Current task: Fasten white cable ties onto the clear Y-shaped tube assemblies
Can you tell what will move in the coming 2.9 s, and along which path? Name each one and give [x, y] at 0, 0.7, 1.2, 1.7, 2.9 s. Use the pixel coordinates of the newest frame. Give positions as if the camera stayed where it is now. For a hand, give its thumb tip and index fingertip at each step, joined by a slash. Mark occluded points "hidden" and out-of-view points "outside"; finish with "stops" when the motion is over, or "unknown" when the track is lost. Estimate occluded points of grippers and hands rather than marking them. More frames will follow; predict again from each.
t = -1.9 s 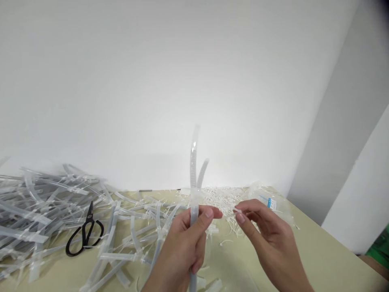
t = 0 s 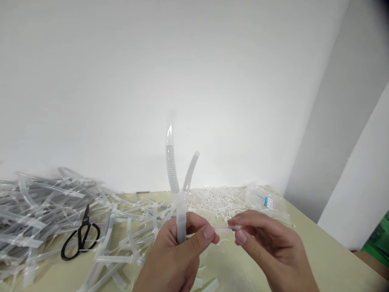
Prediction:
clear Y-shaped tube assembly: [181, 225] [177, 219] [189, 224] [190, 230] [188, 226]
white cable tie: [227, 229] [245, 211] [227, 227] [226, 237] [229, 231]
left hand: [211, 223]/[213, 240] [201, 211]/[201, 225] [218, 226]/[217, 252] [223, 233]/[223, 244] [221, 226]/[221, 241]
right hand: [236, 233]/[235, 228] [251, 214]/[249, 210] [231, 233]/[236, 231] [226, 244]/[230, 241] [228, 234]/[228, 237]

